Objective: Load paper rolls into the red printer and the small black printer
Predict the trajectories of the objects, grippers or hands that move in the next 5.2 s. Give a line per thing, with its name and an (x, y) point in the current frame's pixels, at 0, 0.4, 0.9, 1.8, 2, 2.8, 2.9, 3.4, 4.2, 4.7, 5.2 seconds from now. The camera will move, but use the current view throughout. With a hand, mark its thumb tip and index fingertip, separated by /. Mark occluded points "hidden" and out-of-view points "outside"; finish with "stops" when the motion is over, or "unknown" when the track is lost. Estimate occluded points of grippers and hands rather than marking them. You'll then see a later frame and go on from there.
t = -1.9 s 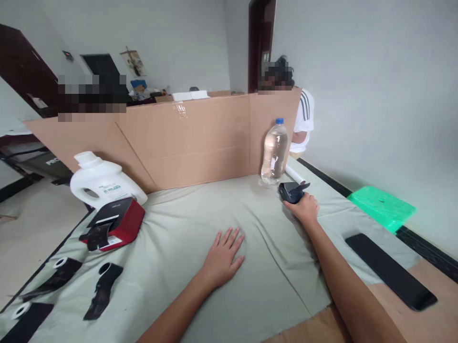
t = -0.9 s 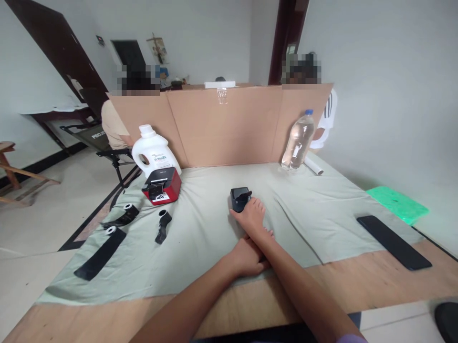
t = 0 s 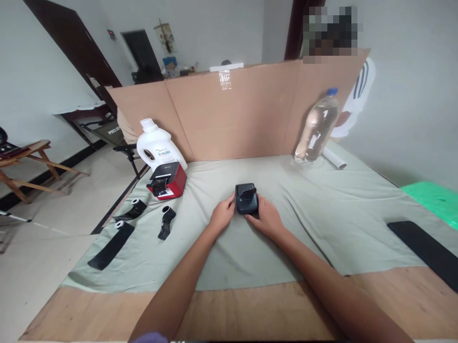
black paper roll with narrow strip: hidden hidden hidden hidden hidden hidden hidden (247, 198) (247, 186) (137, 220) (145, 227)
left hand: (233, 203)/(235, 192) (233, 206)/(236, 193) (229, 206)/(235, 195) (230, 207)/(236, 195) (229, 207)/(235, 195) (229, 206)/(235, 195) (229, 205)/(235, 194) (232, 185)/(236, 176) (241, 184)/(243, 179) (140, 210)/(132, 203) (145, 213)/(139, 212)
right hand: (248, 214)/(255, 195) (247, 214)/(255, 196) (249, 213)/(255, 197) (250, 213)/(255, 195) (250, 212)/(255, 195) (240, 213)/(255, 202) (238, 209)/(255, 200) (240, 206)/(253, 198) stops

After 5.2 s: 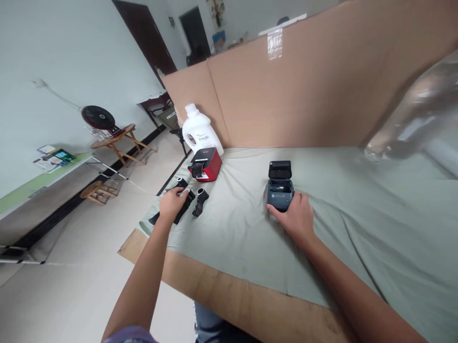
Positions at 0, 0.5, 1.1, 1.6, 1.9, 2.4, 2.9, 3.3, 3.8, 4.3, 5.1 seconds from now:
small black printer: (281, 189) (279, 188) (280, 185) (280, 185) (280, 185) (280, 185) (278, 189) (279, 195) (277, 190) (334, 164) (434, 181)
black paper roll with wide strip: (155, 217) (166, 194) (280, 185) (283, 196) (281, 199) (280, 197) (280, 201) (282, 207) (286, 216) hidden hidden
left hand: (184, 191)/(181, 189) (170, 189)/(164, 184) (276, 185)/(271, 178) (284, 210)/(273, 198) (284, 210)/(276, 201) (283, 210)/(279, 204) (287, 218)/(289, 219) (288, 219)/(291, 220) (288, 220)/(291, 222) (289, 223)/(293, 216) (290, 225)/(292, 221)
right hand: (272, 204)/(290, 195) (272, 207)/(291, 194) (283, 187)/(278, 186) (290, 181)/(286, 179) (286, 184)/(282, 180) (287, 184)/(286, 178) (284, 176)/(283, 172) (285, 189)/(287, 179) (269, 193)/(281, 177) (323, 174)/(341, 154) (425, 175)/outside

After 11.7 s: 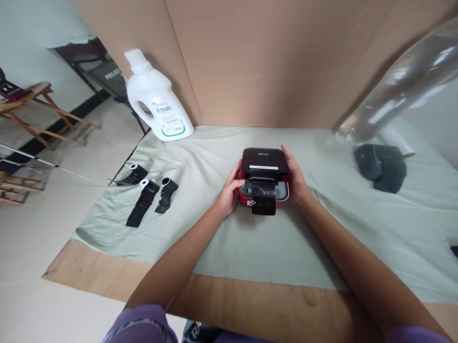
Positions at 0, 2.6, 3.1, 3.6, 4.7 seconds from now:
black paper roll with narrow strip: (142, 201) (138, 206) (162, 166) (275, 176) (270, 199)
left hand: (244, 180)/(243, 158) (240, 174)/(244, 157) (239, 173)/(245, 166) (241, 175)/(246, 164) (251, 176)/(251, 168)
right hand: (288, 158)/(280, 144) (151, 191)/(149, 186) (200, 165)/(194, 138) (279, 163)/(263, 140) (269, 175)/(260, 170)

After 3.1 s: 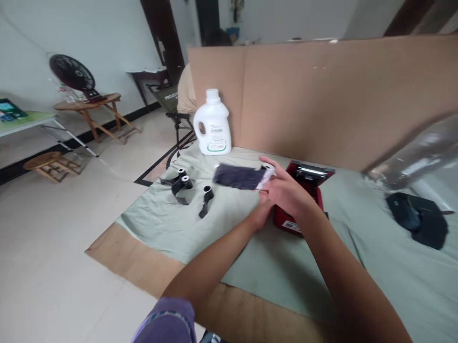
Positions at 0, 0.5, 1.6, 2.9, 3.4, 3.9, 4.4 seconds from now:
black paper roll with narrow strip: (247, 176) (340, 202) (321, 222) (328, 216) hidden hidden hidden
left hand: (282, 195)/(285, 190) (283, 197)/(285, 188) (296, 200)/(297, 193) (306, 223)/(299, 233) (286, 197)/(281, 188) (287, 198)/(282, 189) (287, 199)/(287, 189)
right hand: (263, 181)/(257, 159) (334, 192)/(315, 172) (311, 202)/(303, 196) (329, 198)/(326, 196) (322, 207)/(321, 189) (323, 208)/(319, 191) (320, 222)/(317, 202)

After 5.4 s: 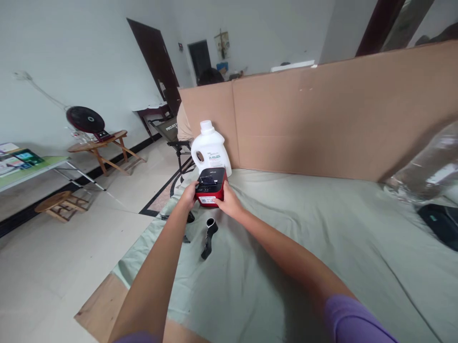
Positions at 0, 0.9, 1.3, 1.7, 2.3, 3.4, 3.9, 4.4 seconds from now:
small black printer: (440, 223) (448, 229) (367, 231) (309, 229) (310, 232) (306, 231) (307, 231) (305, 224)
left hand: (200, 180)/(204, 181) (360, 307)/(355, 273) outside/(362, 299) outside unknown

